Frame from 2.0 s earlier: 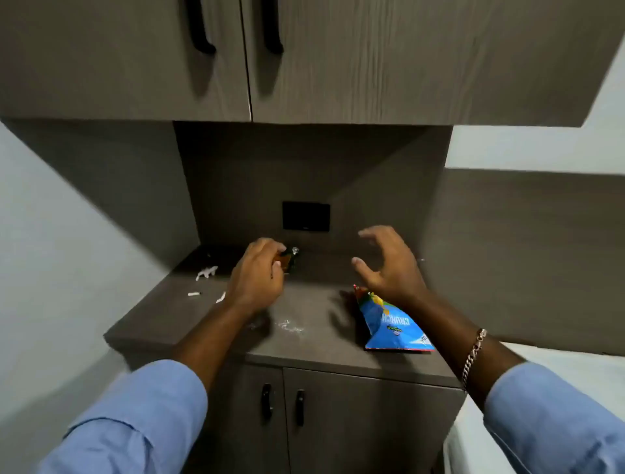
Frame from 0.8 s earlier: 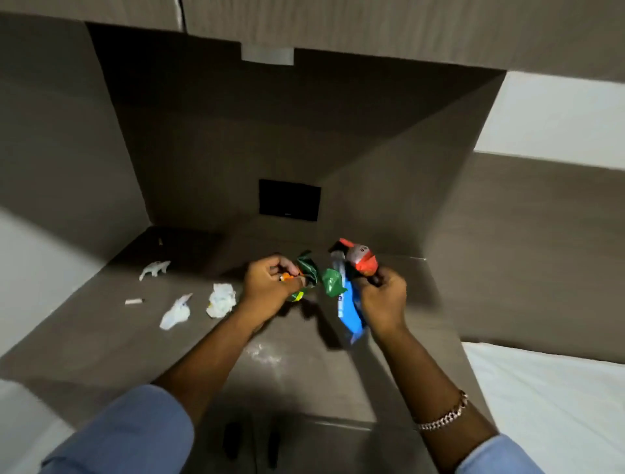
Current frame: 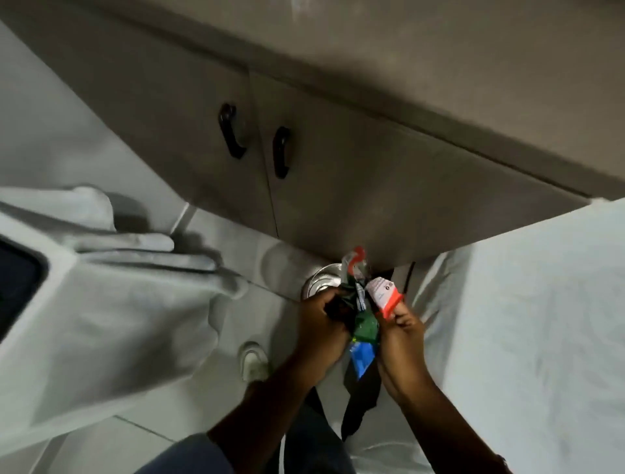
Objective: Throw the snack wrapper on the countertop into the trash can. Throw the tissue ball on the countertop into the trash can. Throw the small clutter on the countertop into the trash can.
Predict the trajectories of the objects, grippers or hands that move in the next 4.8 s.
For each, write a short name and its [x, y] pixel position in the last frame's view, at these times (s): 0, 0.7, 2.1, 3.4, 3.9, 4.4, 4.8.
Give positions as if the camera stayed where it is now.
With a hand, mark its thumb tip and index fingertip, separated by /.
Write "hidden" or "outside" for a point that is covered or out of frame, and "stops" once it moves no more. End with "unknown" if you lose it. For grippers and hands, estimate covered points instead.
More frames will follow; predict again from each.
blue snack bag: [367, 327] [330, 292] stops
dark green snack wrapper: [347, 301] [315, 294] hidden hidden hidden hidden hidden
elongated white tissue wad: hidden hidden outside [345, 283] hidden hidden hidden
crumpled white tissue ball: hidden hidden outside [360, 285] hidden hidden hidden
left hand: [357, 311]/[359, 302] [326, 303]/[323, 295] outside [341, 288]/[341, 287] [344, 288]/[344, 286] outside outside
right hand: [365, 300]/[367, 284] [354, 284]/[353, 289] outside [351, 298]/[353, 284] [385, 308]/[378, 290] outside outside

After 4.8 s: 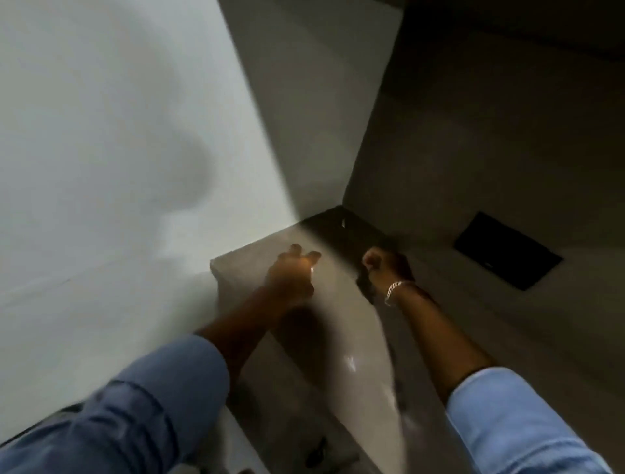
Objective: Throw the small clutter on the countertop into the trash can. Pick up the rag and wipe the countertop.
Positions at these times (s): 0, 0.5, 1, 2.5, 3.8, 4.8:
small white stub: [312, 269] [308, 252] [313, 250] hidden hidden hidden
left hand: [304, 284]/[315, 258] [302, 265]/[303, 255] [305, 263]/[308, 262] outside outside outside
right hand: [371, 268]/[363, 264] [345, 222]/[345, 223] [346, 250]/[348, 247] outside outside outside

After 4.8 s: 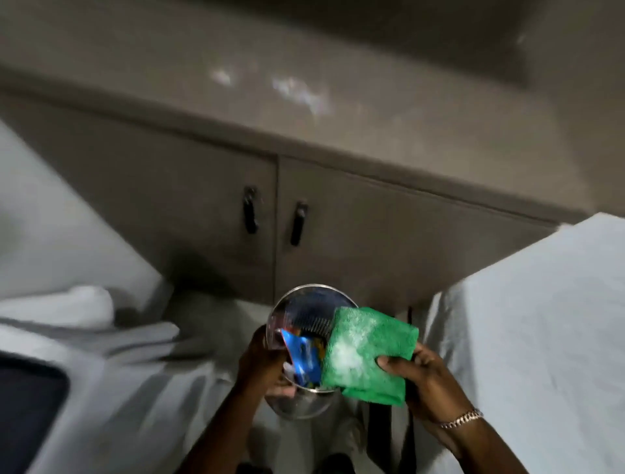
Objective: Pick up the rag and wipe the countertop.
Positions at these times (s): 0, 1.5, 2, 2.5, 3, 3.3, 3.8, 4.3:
green rag: [368, 355] [196, 62] [188, 131] [236, 114] [373, 412] [377, 342] [302, 356] outside
metal mesh trash can: [312, 340] [258, 276] [248, 277] [268, 303] [355, 362] [358, 355] [338, 347] [338, 347]
left hand: [295, 353]/[287, 331] [181, 291]/[198, 252] [184, 289]/[204, 255] [216, 323]/[221, 268] [322, 381]/[318, 337] [346, 374]/[329, 348] [293, 349]/[301, 346] outside
right hand: [380, 373]/[373, 348] [238, 95]/[204, 104] [221, 125]/[193, 136] [276, 135]/[248, 113] [379, 403]/[370, 395] [382, 356]/[383, 340] [322, 367]/[311, 349] outside

